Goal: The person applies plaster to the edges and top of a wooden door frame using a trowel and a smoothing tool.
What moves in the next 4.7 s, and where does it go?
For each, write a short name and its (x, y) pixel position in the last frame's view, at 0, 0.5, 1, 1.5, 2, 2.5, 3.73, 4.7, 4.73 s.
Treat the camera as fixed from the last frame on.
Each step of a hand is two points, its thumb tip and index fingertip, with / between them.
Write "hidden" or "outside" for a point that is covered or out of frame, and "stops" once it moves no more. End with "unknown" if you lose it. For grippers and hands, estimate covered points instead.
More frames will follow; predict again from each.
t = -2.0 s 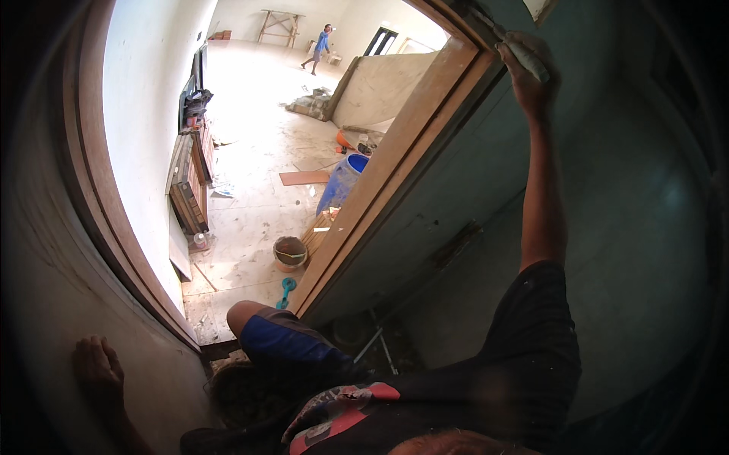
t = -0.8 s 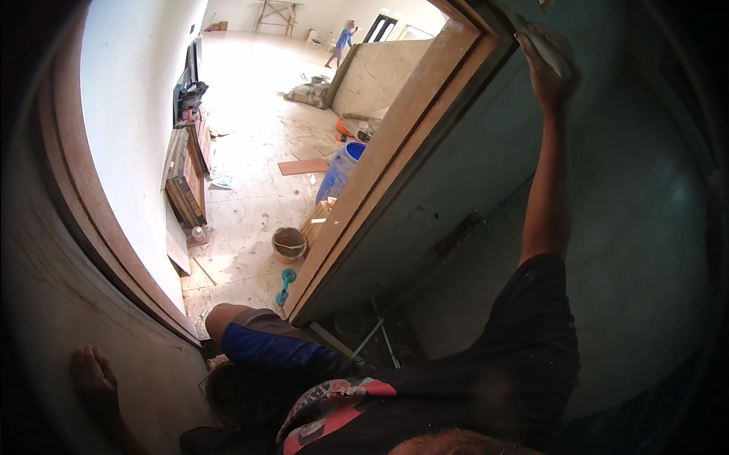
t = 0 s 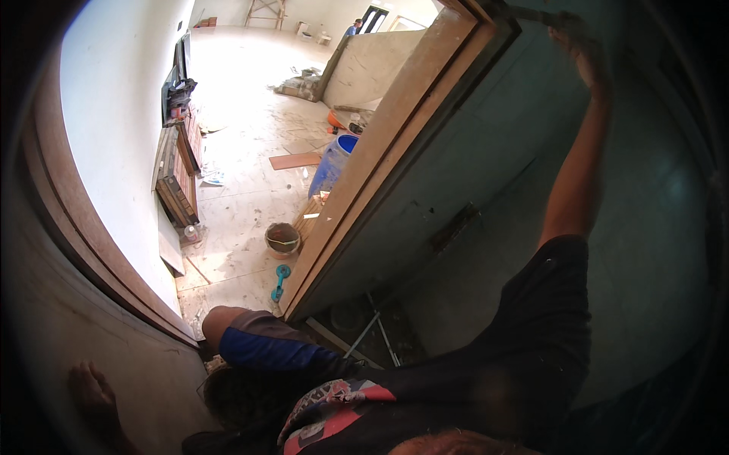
narrow metal trowel with pale handle: (547, 18) (548, 22) (550, 25) (551, 29) (548, 23) (550, 30) (546, 22) outside outside
right hand: (558, 35)/(557, 29) outside/(562, 0) (562, 5)/outside (561, 44)/(559, 33) (560, 46)/(548, 28) (546, 41)/(551, 27) (550, 33)/(557, 22) outside outside

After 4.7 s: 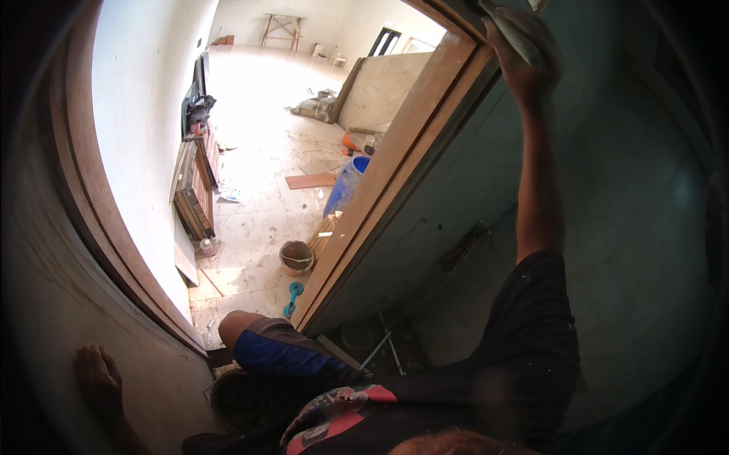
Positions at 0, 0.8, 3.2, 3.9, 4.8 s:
narrow metal trowel with pale handle: (502, 23) (542, 59) (467, 67) (452, 16) outside
left hand: (95, 350)/(92, 348) (96, 352)/(92, 349) (99, 347)/(97, 355) (58, 367)/(54, 370) (60, 361)/(58, 366)
right hand: (492, 18)/(503, 9) (540, 65)/(546, 58) (471, 63)/(477, 64) (432, 9)/(443, 10) outside

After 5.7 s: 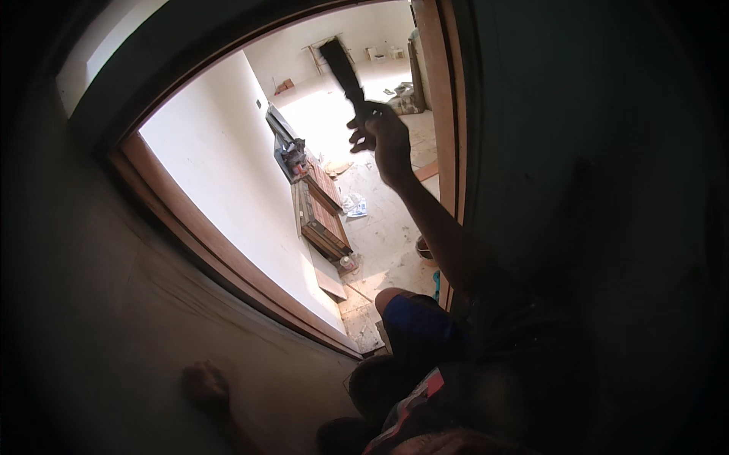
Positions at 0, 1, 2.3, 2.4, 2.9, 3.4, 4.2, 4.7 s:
narrow metal trowel with pale handle: (354, 91) (465, 13) (488, 24) (499, 20) outside (501, 0) outside outside
left hand: (207, 365)/(200, 367) (206, 364)/(201, 366) (207, 368)/(197, 363) (208, 365)/(197, 358) (206, 355)/(197, 351) (205, 347)/(198, 346) stops
right hand: (371, 121)/(360, 108) (458, 21)/(457, 22) (482, 32)/(491, 20) (492, 27)/(501, 13) outside (503, 2)/outside outside outside

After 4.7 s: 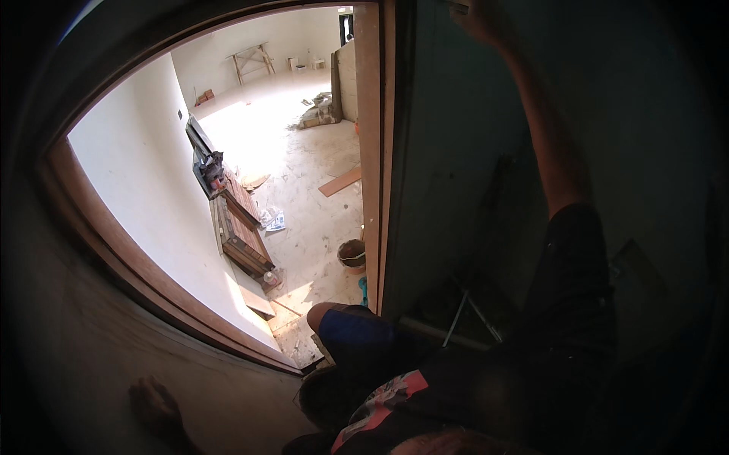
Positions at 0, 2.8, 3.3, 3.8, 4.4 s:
narrow metal trowel with pale handle: (456, 6) (341, 395) (343, 398) (312, 304) (343, 168)
left hand: (150, 382)/(142, 381) (163, 373)/(161, 375) (174, 376)/(168, 377) (174, 372)/(169, 373) (125, 153)/(117, 128)
right hand: (459, 9)/outside (345, 397)/(342, 391) (353, 402)/(347, 398) (329, 308)/(322, 303) (360, 181)/(347, 169)

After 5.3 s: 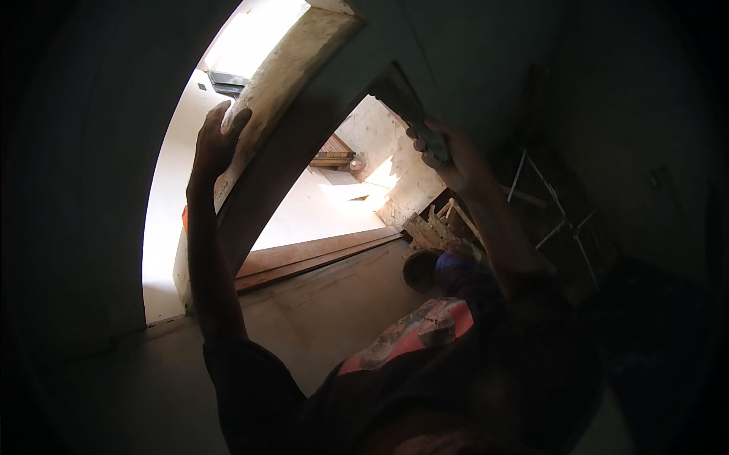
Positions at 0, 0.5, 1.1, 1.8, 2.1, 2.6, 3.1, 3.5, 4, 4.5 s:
narrow metal trowel with pale handle: (417, 118) (404, 98) (420, 126) (392, 125) (406, 125) (407, 120) (415, 113) (424, 119) (420, 102) (408, 119)
left hand: (246, 110)/(228, 103) (248, 105)/(240, 106) (246, 104)/(247, 107) (241, 104)/(238, 106) (239, 104)/(236, 106) (240, 105)/(235, 106) (238, 107)/(233, 109) (235, 108)/(231, 108) stops
right hand: (428, 122)/(418, 123) (399, 90)/(395, 96) (423, 128)/(414, 128) (405, 127)/(390, 125) (416, 135)/(403, 131) (411, 115)/(400, 114) (422, 110)/(413, 112) (430, 117)/(418, 115) (428, 91)/(417, 91) (399, 128)/(402, 113)

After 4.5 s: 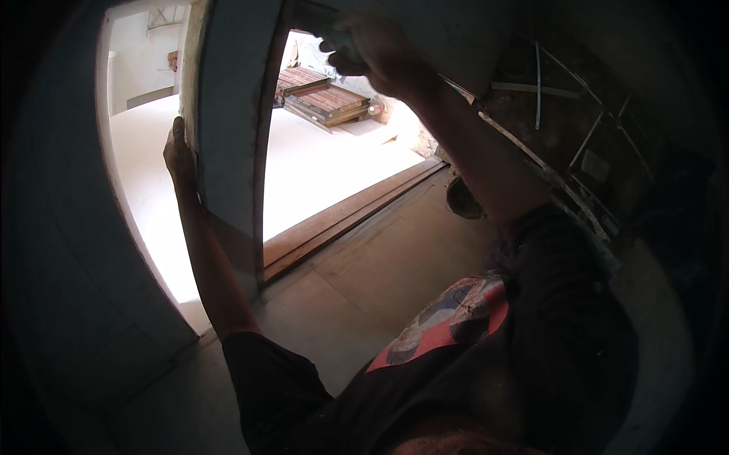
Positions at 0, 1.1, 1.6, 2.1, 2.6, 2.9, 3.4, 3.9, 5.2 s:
narrow metal trowel with pale handle: (331, 32) (322, 50) (300, 72) (300, 44) (289, 77) (279, 118) (323, 184) (454, 170) (470, 213)
left hand: (176, 119)/(185, 118) (173, 127)/(190, 127) (161, 137)/(187, 128) (159, 143)/(178, 132) (162, 139)/(177, 129) (163, 133)/(187, 127) (179, 177)/(189, 166) unknown
right hand: (324, 46)/(322, 29) (327, 75)/(317, 53) (303, 98)/(296, 78) (300, 69)/(294, 47) (288, 107)/(283, 85) (296, 146)/(285, 124) (358, 187)/(340, 174) (473, 172)/(469, 166) (440, 251)/(440, 254)

